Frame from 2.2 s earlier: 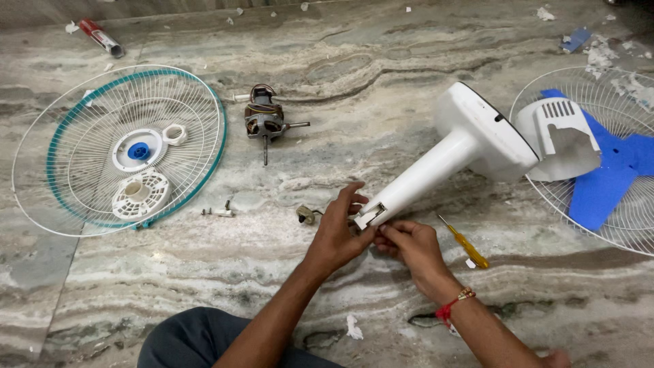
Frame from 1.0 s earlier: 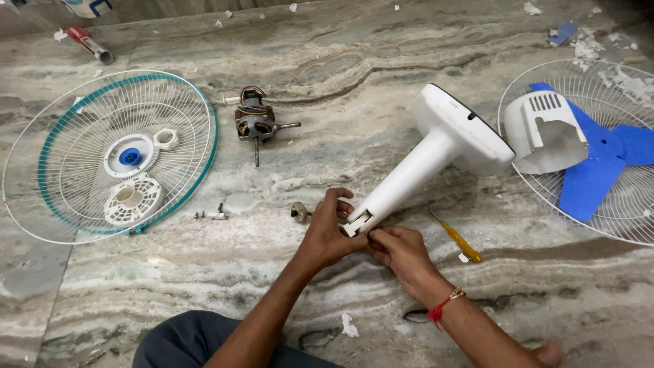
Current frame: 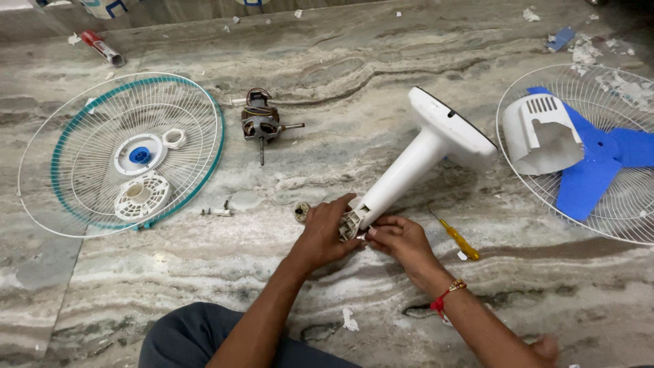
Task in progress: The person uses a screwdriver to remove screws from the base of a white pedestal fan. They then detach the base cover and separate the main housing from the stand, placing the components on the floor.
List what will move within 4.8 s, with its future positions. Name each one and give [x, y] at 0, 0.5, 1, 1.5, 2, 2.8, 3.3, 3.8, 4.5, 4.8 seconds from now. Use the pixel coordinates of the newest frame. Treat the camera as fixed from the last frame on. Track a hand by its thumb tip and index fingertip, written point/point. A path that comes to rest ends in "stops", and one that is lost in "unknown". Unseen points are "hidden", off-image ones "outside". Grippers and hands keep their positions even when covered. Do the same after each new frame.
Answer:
white fan stand with base: [431, 144] [431, 134] [432, 128] [433, 129] [430, 135] [425, 141] stops
white neck joint with metal linkage: [347, 226] [346, 215] [346, 217] [340, 211] [341, 214] [341, 215] [337, 216] [334, 217] stops
metal pivot bolt: hidden [369, 220] [370, 216] [372, 211] [397, 186] [395, 190] [385, 200] [365, 199] [292, 183] [249, 193]
left hand: [365, 247]/[354, 195] [362, 226]/[350, 189] [366, 223]/[359, 184] [359, 216]/[352, 183] [356, 222]/[350, 190] [356, 228]/[343, 194] [358, 215]/[343, 185] [364, 212]/[364, 202] [294, 191]/[289, 190] [249, 198]/[245, 197]
right hand: [374, 229]/[373, 223] [375, 227]/[378, 217] [374, 219]/[377, 213] [382, 220]/[382, 215] [408, 191]/[404, 190] [399, 199]/[391, 196] [385, 207]/[381, 202] [372, 216]/[369, 204] [386, 204]/[383, 201] [384, 207]/[381, 205]

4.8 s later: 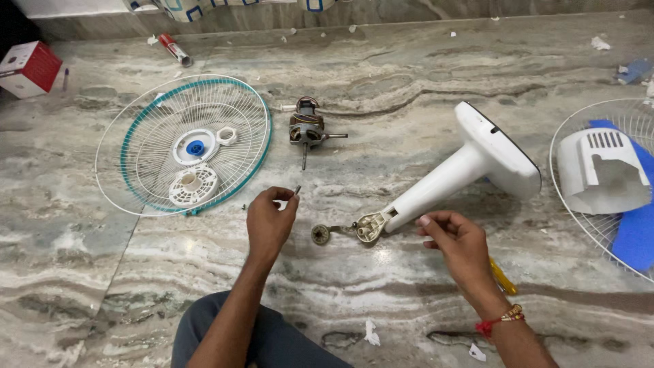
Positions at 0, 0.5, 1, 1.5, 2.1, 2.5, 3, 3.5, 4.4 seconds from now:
white neck joint with metal linkage: [370, 227] [370, 227] [370, 227] [370, 227] [379, 223] [377, 222] [381, 222] [381, 223] [376, 213]
metal pivot bolt: [296, 192] [279, 204] stops
left hand: [295, 197]/[291, 195] [278, 209]/[274, 207] [285, 206]/[274, 204] [372, 209]/[342, 172] [394, 237]/[384, 203] [392, 234]/[384, 201] [391, 232]/[386, 205] [391, 232]/[388, 204] [387, 220]/[384, 196]
right hand: [426, 223]/[422, 220] [423, 226]/[421, 226] [430, 221]/[427, 220] [443, 212]/[439, 210] [424, 223]/[424, 222] [422, 222]/[432, 200] [419, 223]/[427, 185] [465, 206]/[482, 168] [453, 208]/[470, 174]

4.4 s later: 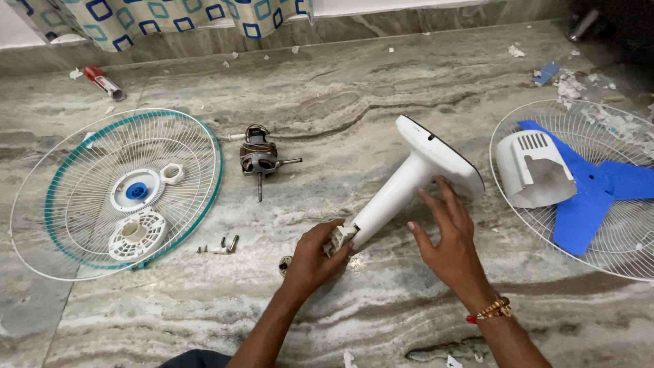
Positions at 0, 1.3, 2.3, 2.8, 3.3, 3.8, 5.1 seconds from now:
white fan stand with base: [419, 170] [422, 172] [422, 172] [425, 170] [428, 186] [431, 208] [438, 170]
white neck joint with metal linkage: [338, 239] [305, 203] [303, 202] [312, 179] stops
left hand: [350, 245]/[344, 220] [315, 213]/[290, 186] [297, 251]/[298, 217] [294, 215]/[292, 195] [350, 247]/[327, 198] [366, 265]/[332, 217] [348, 226]/[335, 203]
right hand: [411, 226]/[422, 191] [429, 210]/[435, 197] [455, 203]/[503, 155] [459, 196]/[482, 174] [459, 209]/[478, 193] [468, 242]/[479, 221] [481, 212]/[503, 189]

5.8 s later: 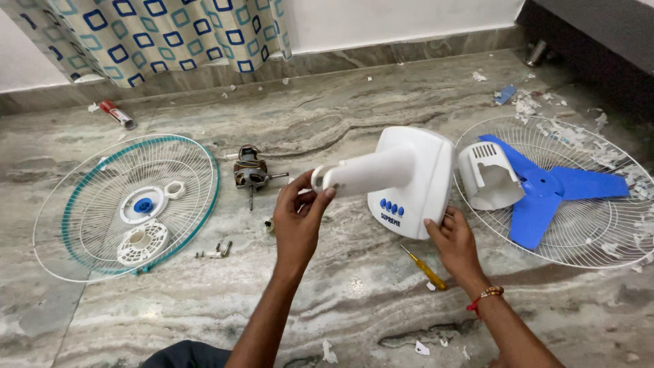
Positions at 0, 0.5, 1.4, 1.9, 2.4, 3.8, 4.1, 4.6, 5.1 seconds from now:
white fan stand with base: [394, 169] [383, 160] [350, 187] [348, 187] [352, 186] [360, 181] [359, 178] [360, 185] [368, 191]
yellow screwdriver: [425, 269] [425, 269] hidden hidden [422, 263] hidden hidden hidden [438, 273]
left hand: [330, 193]/[316, 173] [351, 220]/[318, 175] [337, 257]/[338, 228] [333, 250]/[332, 222] [346, 255]/[337, 219] [341, 242]/[320, 212] [330, 235]/[324, 209] [329, 235]/[316, 210] [337, 233]/[318, 198]
right hand: [428, 221]/[435, 208] [427, 210]/[429, 199] [383, 243]/[387, 211] [387, 241]/[390, 232] [423, 263]/[425, 257] [382, 241]/[399, 208] [393, 234]/[399, 200] [399, 223]/[408, 196] [406, 211]/[428, 172]

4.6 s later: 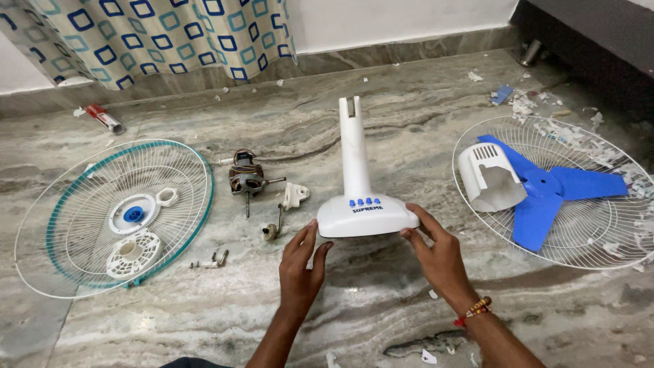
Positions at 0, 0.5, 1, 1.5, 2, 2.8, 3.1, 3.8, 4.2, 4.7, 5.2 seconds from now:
white fan stand with base: [360, 194] [368, 200] [374, 206] [374, 206] [374, 206] [374, 206] [374, 206] [361, 208] [352, 224] stops
yellow screwdriver: hidden [444, 288] [444, 288] [444, 288] [443, 278] [440, 220] [394, 214] [411, 214] [405, 241] [398, 244] [387, 243]
left hand: [328, 246]/[315, 221] [337, 245]/[317, 209] [339, 254]/[313, 207] [320, 263]/[296, 222] [318, 254]/[300, 219] [310, 242]/[305, 245] [341, 230]/[308, 185] [339, 242]/[309, 205] [332, 266]/[302, 239] [329, 253]/[305, 208] [325, 256]/[309, 209]
right hand: [401, 232]/[409, 204] [408, 221]/[430, 180] [425, 221]/[444, 183] [446, 253]/[450, 231] [435, 277]/[448, 269] [437, 217]/[448, 206] [400, 225]/[404, 211] [416, 223]/[417, 214] [388, 237]/[402, 199] [389, 245]/[399, 199] [396, 248]/[388, 201]

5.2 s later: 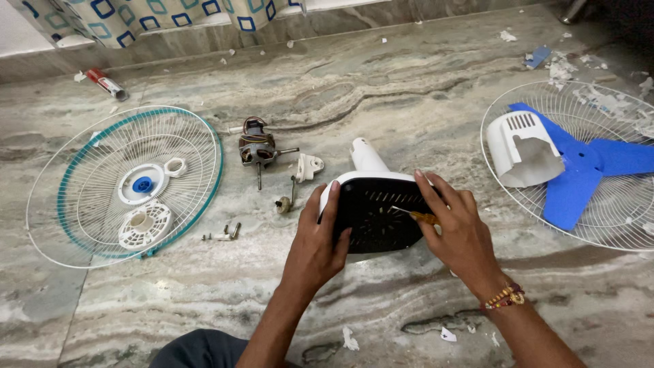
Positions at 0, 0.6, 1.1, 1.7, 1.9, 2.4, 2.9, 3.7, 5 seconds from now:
white fan stand with base: [376, 198] [378, 197] [379, 189] [391, 188] [394, 191] [394, 190] [396, 190] [396, 186] [396, 185]
yellow screwdriver: [419, 217] [418, 217] [416, 209] [387, 204] [396, 217] [384, 219] [386, 219] [376, 221] [364, 225]
left hand: [348, 230]/[334, 180] [352, 230]/[337, 185] [344, 219]/[314, 176] [358, 218]/[320, 171] [364, 222]/[333, 174] [362, 223]/[330, 175] [364, 225]/[333, 178] [357, 225]/[337, 183] [356, 228]/[340, 186]
right hand: [422, 222]/[417, 172] [416, 219]/[419, 174] [412, 223]/[414, 198] [391, 219]/[393, 197] [394, 219]/[394, 206] [379, 226]/[380, 201] [380, 221]/[381, 202] [372, 222]/[378, 224] [363, 227]/[350, 232]

